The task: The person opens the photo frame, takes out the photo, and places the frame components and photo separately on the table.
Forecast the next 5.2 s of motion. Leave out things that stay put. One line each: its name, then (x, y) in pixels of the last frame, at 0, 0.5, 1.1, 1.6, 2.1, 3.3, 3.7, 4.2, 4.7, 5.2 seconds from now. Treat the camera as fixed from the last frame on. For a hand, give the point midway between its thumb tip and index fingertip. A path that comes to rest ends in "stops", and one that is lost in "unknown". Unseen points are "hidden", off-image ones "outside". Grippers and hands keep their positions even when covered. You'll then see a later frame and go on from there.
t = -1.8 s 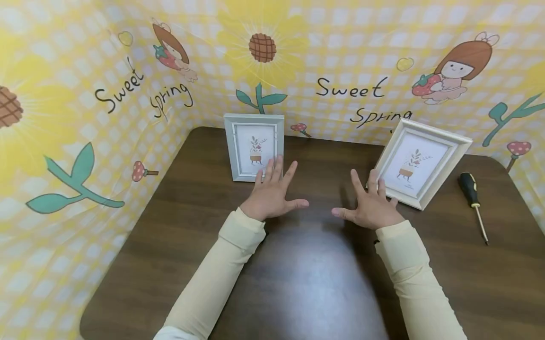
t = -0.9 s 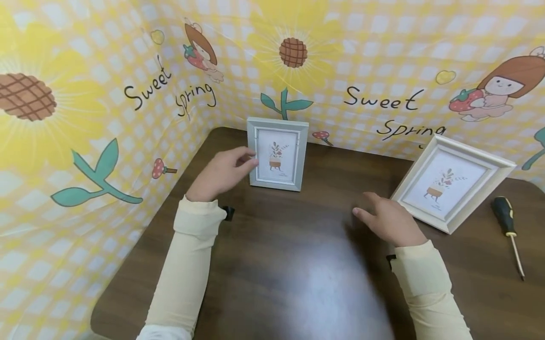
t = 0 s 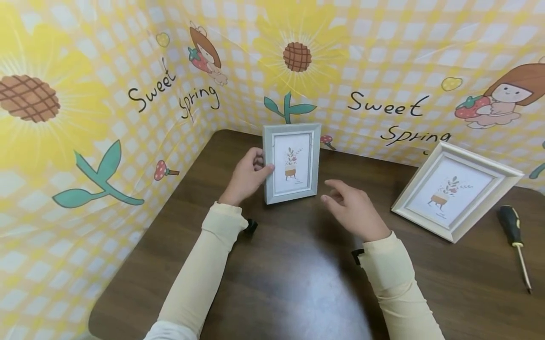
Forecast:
pale blue photo frame: (291, 163) (322, 158) (330, 145) (342, 145) (329, 159) (323, 169) (321, 170) (319, 179) (319, 191) (320, 196)
left hand: (262, 161) (298, 159) (315, 165) (327, 168) (309, 155) (296, 152) (295, 152) (294, 159) (296, 174) (296, 180)
right hand: (313, 189) (317, 162) (312, 153) (329, 159) (329, 159) (334, 159) (330, 163) (337, 167) (338, 176) (336, 179)

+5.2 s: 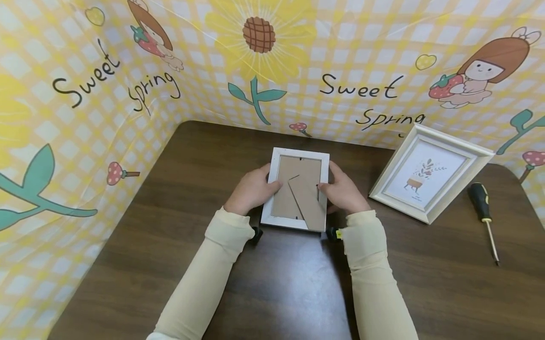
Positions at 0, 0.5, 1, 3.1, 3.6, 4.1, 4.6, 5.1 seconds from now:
black and yellow screwdriver: (485, 218) (485, 218) (485, 218) (502, 200) outside (528, 189) (461, 168) (354, 171)
left hand: (270, 174) (270, 184) (269, 190) (269, 184) (266, 182) stops
right hand: (312, 170) (311, 177) (311, 184) (495, 194) outside outside (509, 143) (383, 142)

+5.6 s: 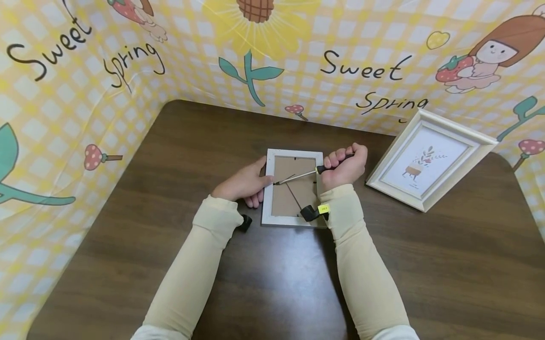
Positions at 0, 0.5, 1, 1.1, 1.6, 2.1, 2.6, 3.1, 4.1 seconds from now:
black and yellow screwdriver: (318, 170) (318, 174) (316, 173) (315, 171) (305, 167) (295, 168) (300, 168) (330, 155) (309, 193)
left hand: (262, 167) (262, 166) (262, 166) (262, 166) (262, 166) (263, 166) (262, 166) (262, 168) (271, 156)
right hand: (340, 149) (341, 157) (339, 153) (338, 152) (321, 143) (301, 142) (312, 138) (353, 131) (302, 208)

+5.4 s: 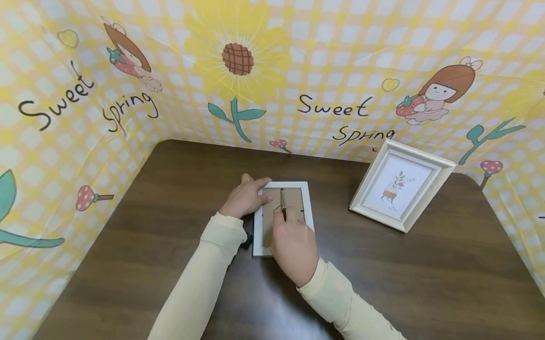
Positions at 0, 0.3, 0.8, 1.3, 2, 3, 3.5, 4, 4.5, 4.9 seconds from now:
black and yellow screwdriver: (284, 213) (283, 200) (283, 177) (287, 167) (317, 174) (270, 175) (248, 179) (249, 179) (262, 179) (281, 177)
left hand: (263, 186) (263, 185) (263, 186) (263, 186) (262, 183) (260, 183) (254, 192) (255, 191) (257, 191) (260, 184)
right hand: (273, 221) (277, 200) (274, 166) (274, 155) (304, 146) (247, 173) (231, 185) (232, 185) (239, 181) (256, 176)

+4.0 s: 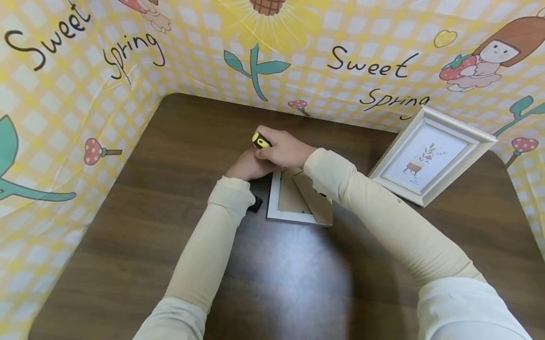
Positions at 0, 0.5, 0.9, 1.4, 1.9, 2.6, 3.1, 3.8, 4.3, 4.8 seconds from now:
black and yellow screwdriver: (267, 146) (283, 147) (305, 146) (342, 152) (351, 151) (329, 164) (317, 163) (305, 164) (310, 161) (307, 165)
left hand: (270, 160) (272, 160) (276, 152) stops
right hand: (249, 152) (258, 148) (278, 143) (326, 135) (344, 131) (331, 122) (309, 127) (290, 132) (294, 128) (292, 132)

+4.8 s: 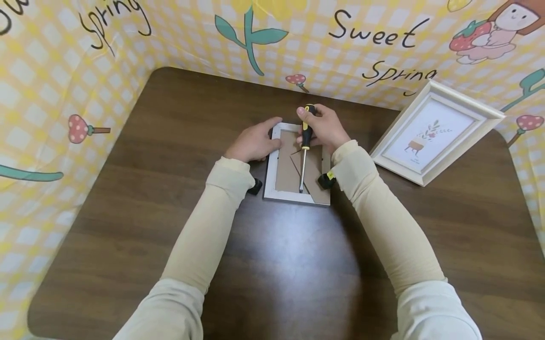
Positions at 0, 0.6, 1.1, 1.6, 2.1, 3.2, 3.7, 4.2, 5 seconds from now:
pale blue photo frame: (298, 164) (298, 164) (298, 164) (298, 164) (298, 164) (305, 165) (302, 161) (298, 155) (289, 145)
black and yellow screwdriver: (305, 146) (310, 150) (315, 159) (375, 150) (357, 159) (384, 186) stops
left hand: (273, 130) (272, 129) (272, 129) (273, 129) (274, 129) (299, 158) (297, 160) (298, 146) (274, 139)
right hand: (290, 111) (296, 107) (296, 137) (369, 98) (345, 156) (320, 155) (318, 150) (315, 140) (299, 128)

